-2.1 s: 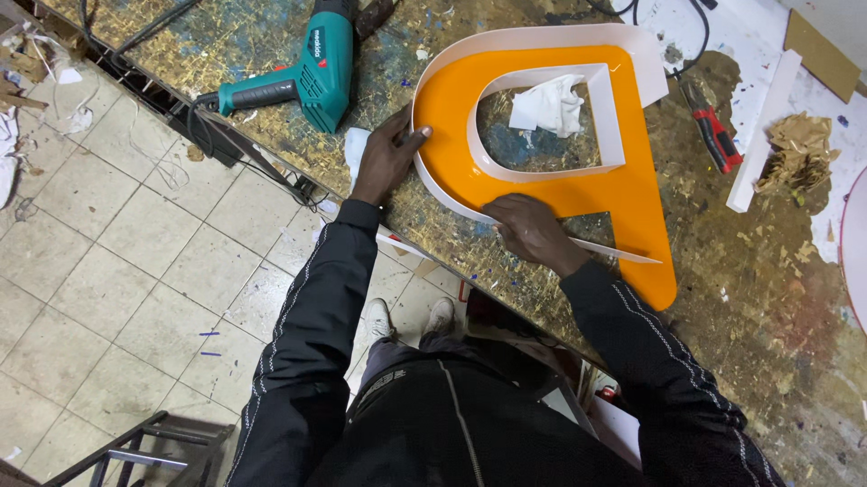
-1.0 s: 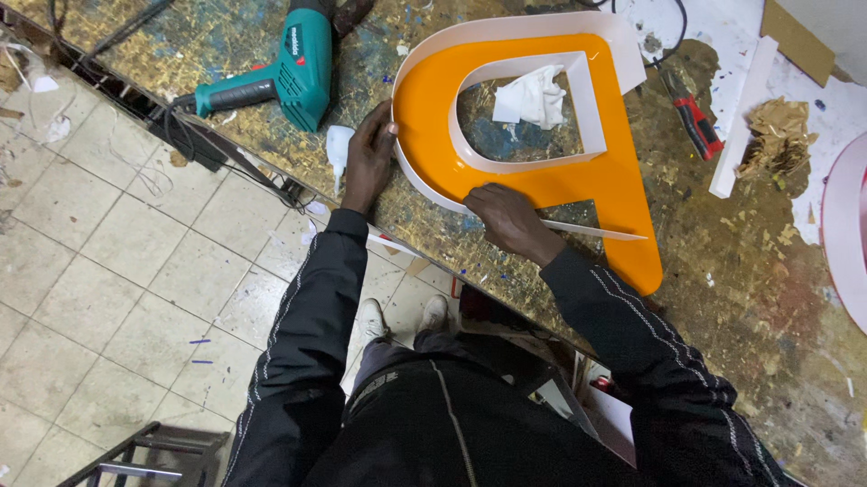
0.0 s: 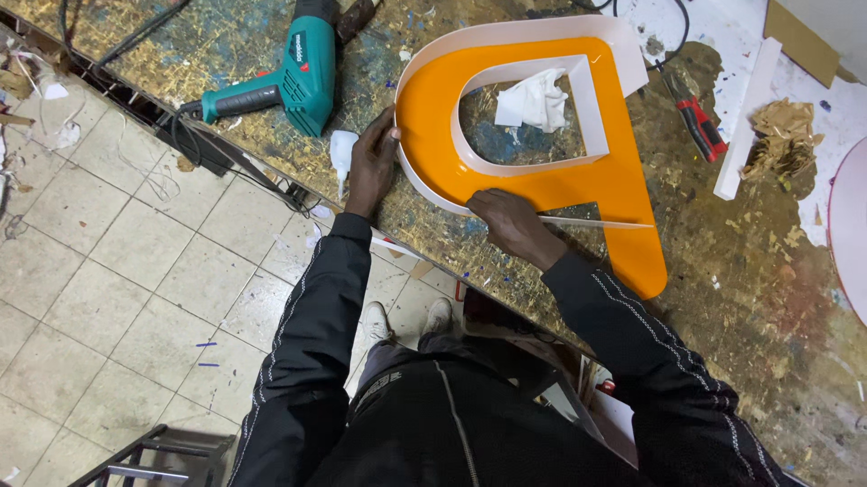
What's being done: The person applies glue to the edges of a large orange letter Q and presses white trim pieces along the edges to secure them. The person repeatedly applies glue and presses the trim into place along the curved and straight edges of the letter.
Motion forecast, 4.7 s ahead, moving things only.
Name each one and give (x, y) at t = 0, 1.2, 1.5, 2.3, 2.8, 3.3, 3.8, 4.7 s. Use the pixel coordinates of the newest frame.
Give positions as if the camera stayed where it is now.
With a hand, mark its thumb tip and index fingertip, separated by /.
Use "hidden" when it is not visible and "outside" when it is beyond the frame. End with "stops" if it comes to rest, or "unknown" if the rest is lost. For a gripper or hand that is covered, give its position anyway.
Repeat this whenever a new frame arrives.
large orange letter with white trim: (535, 180) (529, 177) (531, 174) (542, 196) (543, 197) (540, 193) (539, 197) (519, 228)
left hand: (396, 130)/(392, 104) (416, 200)/(400, 174) (402, 147)/(381, 127) (433, 145)/(407, 113) (487, 234)/(474, 182) (499, 233)/(476, 209) (498, 234)/(471, 213) (464, 196)/(459, 161)
right hand: (479, 223)/(473, 218) (494, 228)/(468, 216) (488, 220)/(466, 209) (472, 223)/(459, 205) (469, 225)/(461, 209) (543, 186)/(550, 174) (558, 176)/(562, 173) (525, 209)/(526, 211)

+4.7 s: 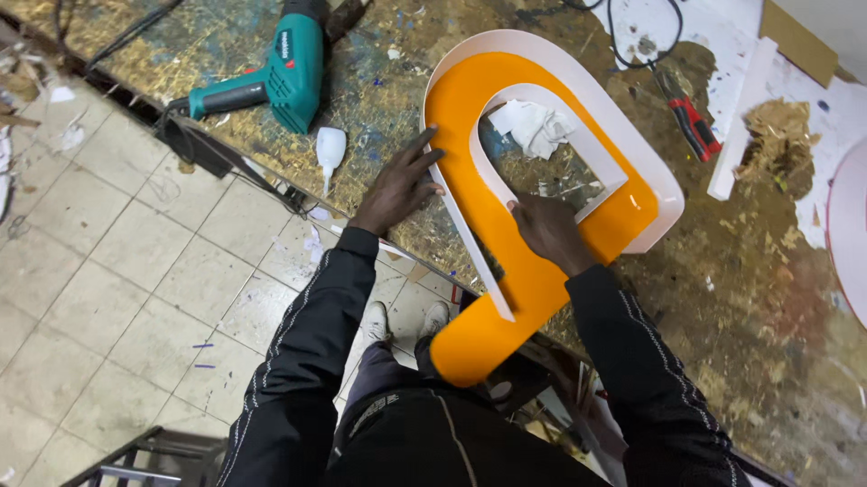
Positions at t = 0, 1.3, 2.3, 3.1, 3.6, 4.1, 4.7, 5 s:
large orange letter with white trim: (507, 223) (478, 234) (479, 217) (475, 229) (475, 233) (475, 246) (476, 243) (485, 239)
left hand: (450, 189)/(445, 154) (441, 142)/(435, 133) (410, 157)/(404, 143) (408, 155)/(398, 143) (406, 152)/(395, 140) (410, 151)/(402, 145) (412, 151)/(405, 144) (431, 173)/(414, 152)
right hand: (514, 205)/(516, 207) (496, 241)/(494, 201) (464, 164)/(458, 137) (469, 176)/(470, 151) (472, 171)/(471, 146) (465, 174)/(462, 142) (420, 152)/(419, 131) (353, 161)/(309, 158)

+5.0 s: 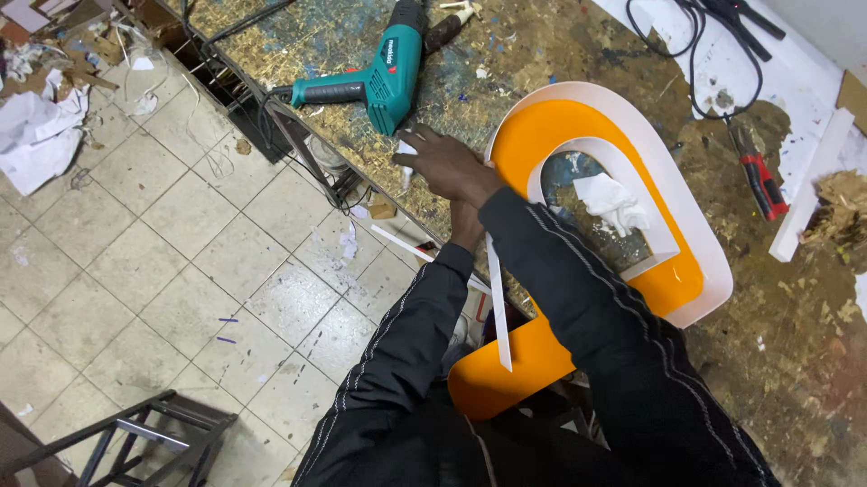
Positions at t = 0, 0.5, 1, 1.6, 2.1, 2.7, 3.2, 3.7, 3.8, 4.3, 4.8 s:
small white glue bottle: (406, 153) (533, 125) (553, 146) (536, 145) (535, 145) (538, 139) (536, 141) (553, 127) (547, 128) (459, 103) (458, 103)
left hand: (500, 189)/(485, 167) (490, 166)/(488, 166) (495, 163)/(485, 157) (487, 160)/(475, 161) stops
right hand: (434, 166)/(393, 158) (548, 122)/(536, 80) (538, 151)/(551, 134) (526, 143)/(539, 113) (525, 144)/(532, 124) (532, 138)/(539, 128) (528, 137)/(538, 129) (547, 136)/(553, 100) (540, 138)/(535, 111) (470, 105)/(457, 92) (433, 30)/(444, 11)

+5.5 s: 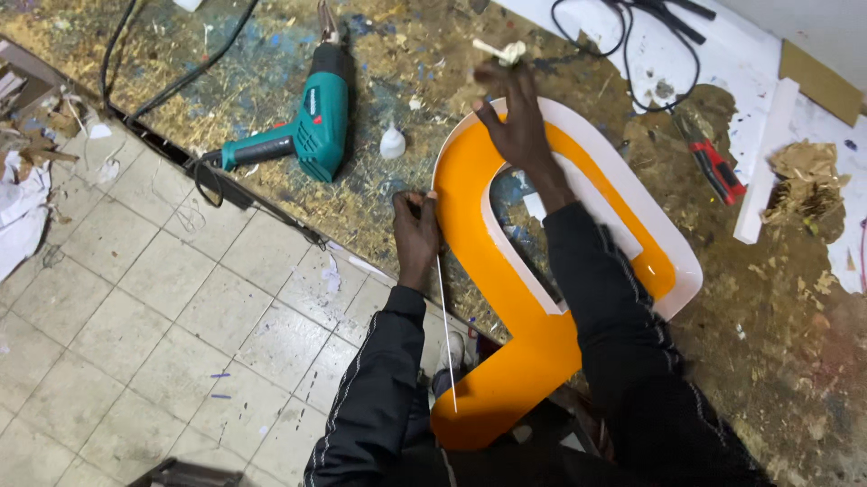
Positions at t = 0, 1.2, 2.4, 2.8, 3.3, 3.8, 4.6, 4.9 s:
large orange letter with white trim: (504, 273) (503, 263) (501, 252) (467, 276) (466, 276) (476, 249) (472, 271) (472, 276)
brown spray bottle with cream nozzle: (499, 70) (492, 167) (537, 132) (576, 182) (573, 185) (573, 173) (578, 183) (578, 185)
left hand: (427, 195)/(420, 208) (435, 194)/(420, 198) (450, 171)/(442, 190) (469, 166)/(458, 176) (471, 178)/(458, 193) (465, 191)/(463, 193) (470, 204)/(465, 198) (470, 200)/(464, 195)
right hand: (475, 102)/(478, 69) (495, 143)/(484, 178) (517, 151)/(518, 146) (533, 184)/(548, 202) (496, 154)/(512, 156) (491, 158)/(508, 158) (504, 161)/(519, 163) (502, 162)/(518, 159)

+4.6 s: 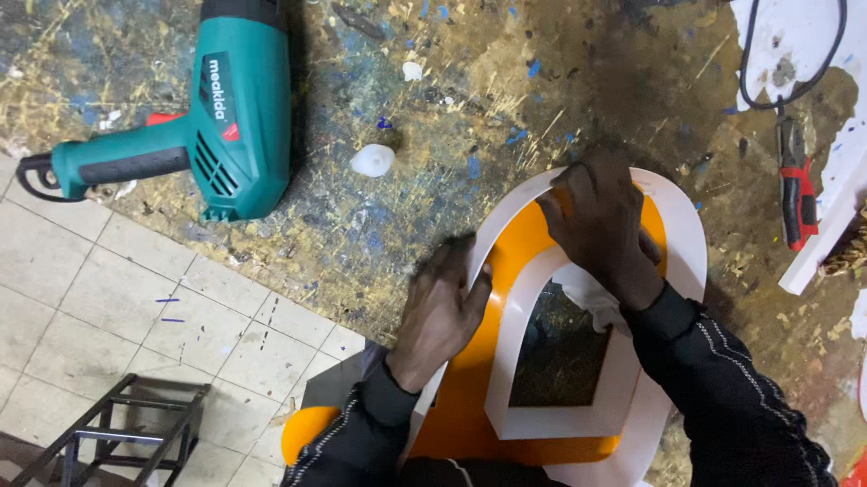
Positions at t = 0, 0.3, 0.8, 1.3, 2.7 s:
brown spray bottle with cream nozzle: (641, 241) (641, 246) (637, 246) (645, 247) (657, 266)
right hand: (541, 180)/(563, 188) (538, 181)/(563, 184) (534, 183)/(561, 182) (534, 186)/(559, 179) (580, 212)/(559, 196)

